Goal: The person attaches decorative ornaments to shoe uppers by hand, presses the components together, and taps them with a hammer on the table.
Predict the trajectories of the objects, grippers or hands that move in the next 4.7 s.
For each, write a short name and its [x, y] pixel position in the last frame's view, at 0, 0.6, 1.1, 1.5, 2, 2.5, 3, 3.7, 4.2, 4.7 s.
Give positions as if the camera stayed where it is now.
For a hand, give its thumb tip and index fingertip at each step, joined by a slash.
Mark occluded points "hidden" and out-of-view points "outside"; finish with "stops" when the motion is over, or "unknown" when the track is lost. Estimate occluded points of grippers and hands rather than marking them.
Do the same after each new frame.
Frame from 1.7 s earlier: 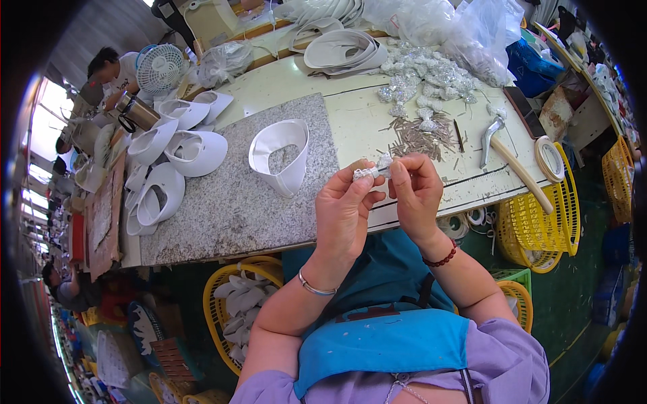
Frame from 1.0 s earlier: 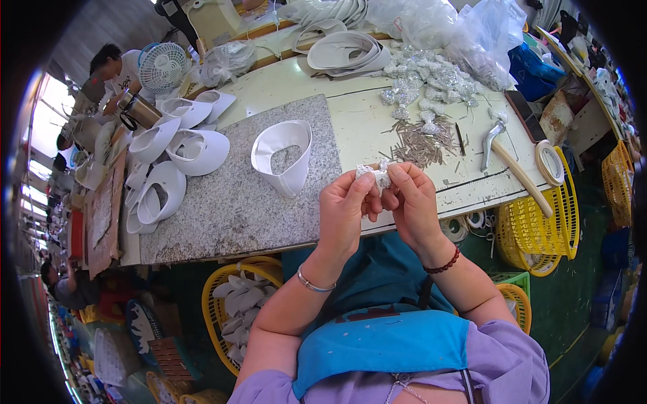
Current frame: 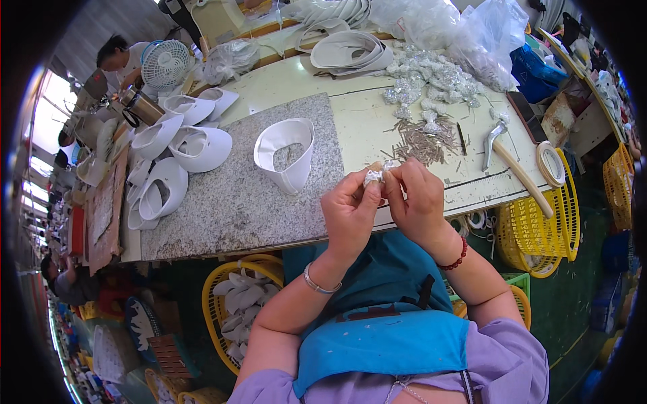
white beaded bow ornament: [380, 172] [379, 174] [374, 172] [390, 174] [382, 201] [347, 183] [354, 219] [347, 213] [370, 204] [380, 206]
white shoe upper: [285, 156] [285, 156] [285, 156] [285, 156] [291, 154] [351, 161] [343, 176] [348, 190] [362, 191] [369, 196]
left hand: [376, 181]/[378, 165] [377, 183]/[380, 165] [375, 180]/[378, 164] [362, 158]/[351, 140] [282, 130]/[264, 131] [327, 154]/[323, 153] [326, 168]/[329, 159] [326, 181]/[324, 150] [355, 205]/[354, 186] [357, 210]/[356, 197]
right hand: [387, 175]/[394, 179] [380, 184]/[391, 175] [382, 182]/[388, 173] [395, 172]/[395, 163] [387, 197]/[387, 189] [351, 193]/[356, 175] [362, 219]/[366, 206] [355, 207]/[361, 198] [363, 191]/[362, 180] [367, 219]/[376, 202]

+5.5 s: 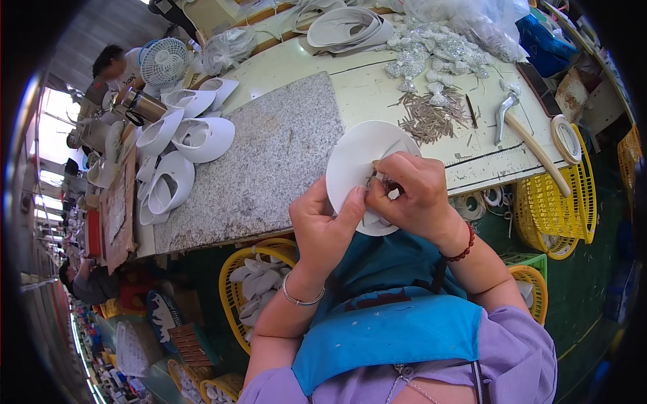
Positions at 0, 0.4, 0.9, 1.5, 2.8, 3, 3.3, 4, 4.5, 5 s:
white beaded bow ornament: [392, 191] [391, 190] [389, 191] hidden [381, 178] [382, 176] [370, 173] [369, 174] [377, 176] [380, 178]
white shoe upper: [370, 176] [371, 175] [385, 165] [389, 164] [380, 167] [382, 165] [375, 167] [377, 170] stops
left hand: [357, 190]/[348, 162] [353, 193]/[357, 175] [361, 209]/[362, 171] [363, 201]/[367, 169] [363, 193]/[357, 168] [363, 192]/[358, 166] [360, 184]/[358, 168] [366, 183]/[365, 169] [371, 183]/[367, 170] [374, 187]/[372, 168]
right hand: [375, 180]/[391, 181] [373, 178]/[390, 181] [366, 180]/[388, 184] [374, 174]/[392, 177] [380, 186]/[377, 163] [376, 186]/[375, 164] [384, 184]/[376, 164] [381, 185]/[379, 172] [386, 186]/[387, 180] [390, 185]/[398, 184]

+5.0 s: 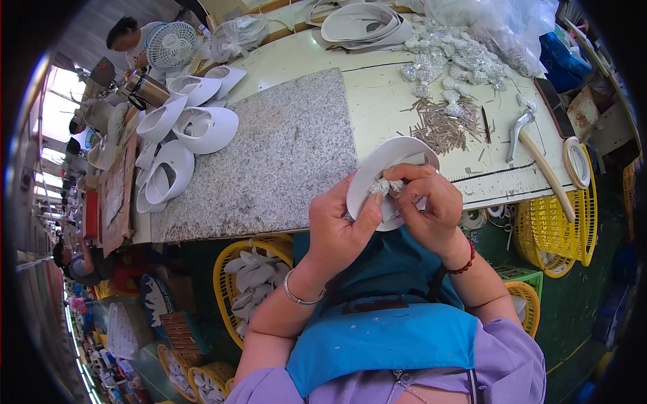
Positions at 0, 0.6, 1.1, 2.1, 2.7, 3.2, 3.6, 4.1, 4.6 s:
white beaded bow ornament: [387, 188] [390, 186] [395, 182] [402, 184] [392, 191] [400, 198] [397, 199] [397, 197] [402, 192]
white shoe upper: [390, 182] [388, 182] [394, 181] [400, 184] [393, 182] [394, 189] [398, 192] stops
right hand: [396, 196]/[405, 196] [398, 192]/[410, 195] [402, 185]/[423, 190] [415, 170]/[417, 137] [411, 188]/[399, 173] [398, 206]/[401, 183] [393, 207]/[405, 196] [395, 207]/[406, 199] [398, 202]/[421, 200]

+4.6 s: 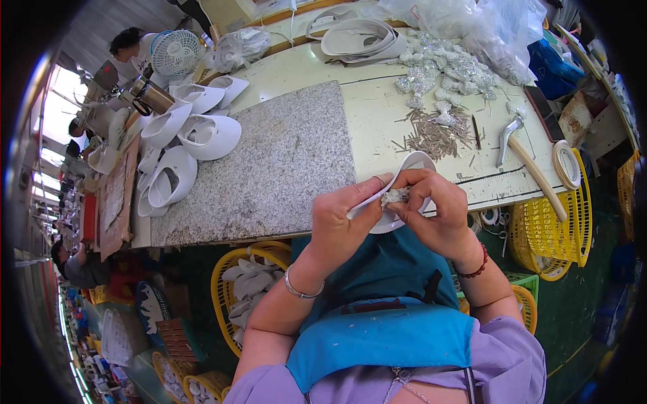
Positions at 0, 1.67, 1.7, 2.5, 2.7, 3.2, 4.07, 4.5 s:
white shoe upper: [395, 193] [393, 190] [393, 190] [385, 191] [388, 190] [387, 187] [397, 206] [393, 205]
left hand: [378, 198]/[383, 176] [377, 199]/[381, 175] [377, 198]/[379, 175] [372, 193]/[372, 189] [373, 193]/[373, 191] [376, 191]/[375, 187] [379, 204]/[387, 180] [377, 197]/[387, 177]
right hand: [393, 206]/[415, 203] [393, 204]/[395, 145] [392, 203]/[396, 146] [393, 207]/[396, 197] [396, 206]/[401, 201] [397, 199]/[409, 199] [401, 205]/[405, 176] [401, 207]/[401, 182]

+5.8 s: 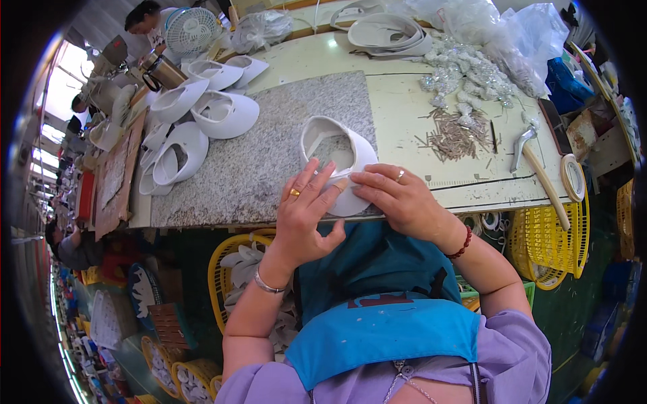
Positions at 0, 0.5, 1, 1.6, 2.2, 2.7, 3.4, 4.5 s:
left hand: [336, 211]/[341, 184] [336, 207]/[337, 177] [336, 196]/[340, 176] [335, 194]/[340, 180] [335, 188]/[338, 176] [337, 193]/[340, 182] [335, 194]/[333, 178] [336, 201]/[336, 176]
right hand: [379, 203]/[362, 188] [370, 193]/[358, 179] [371, 191]/[357, 173] [369, 191]/[355, 173] [368, 190]/[354, 171] [369, 199]/[351, 176] [378, 196]/[363, 180] [372, 196]/[351, 175]

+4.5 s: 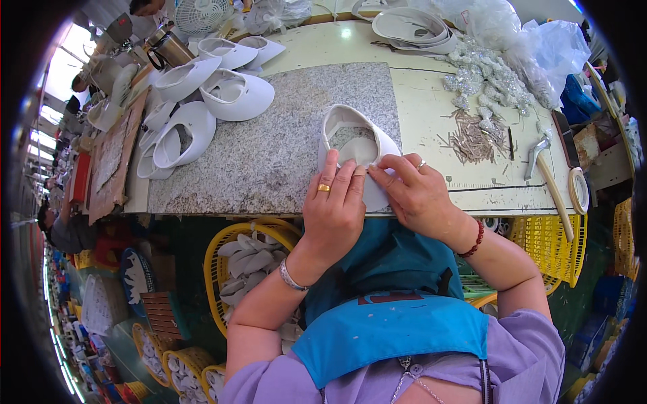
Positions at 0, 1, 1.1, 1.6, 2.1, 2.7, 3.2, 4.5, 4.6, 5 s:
metal hammer with wooden handle: [550, 181] [550, 181] [550, 181] [550, 178] [562, 168] [432, 176] [435, 181] [434, 155] [429, 163] [426, 173]
left hand: [355, 194]/[358, 168] [372, 196]/[361, 162] [372, 197]/[362, 163] [371, 195]/[362, 163] [370, 194]/[367, 166] [370, 190]/[365, 164] [373, 189]/[366, 168] [369, 191]/[368, 173] stops
right hand: [392, 192]/[374, 168] [396, 193]/[377, 165] [410, 188]/[393, 160] [542, 177]/[546, 160] [546, 162]/[545, 156] [418, 179]/[425, 169] [422, 185]/[415, 166] [412, 163]/[426, 150] [406, 164]/[420, 152] [403, 171]/[413, 158]

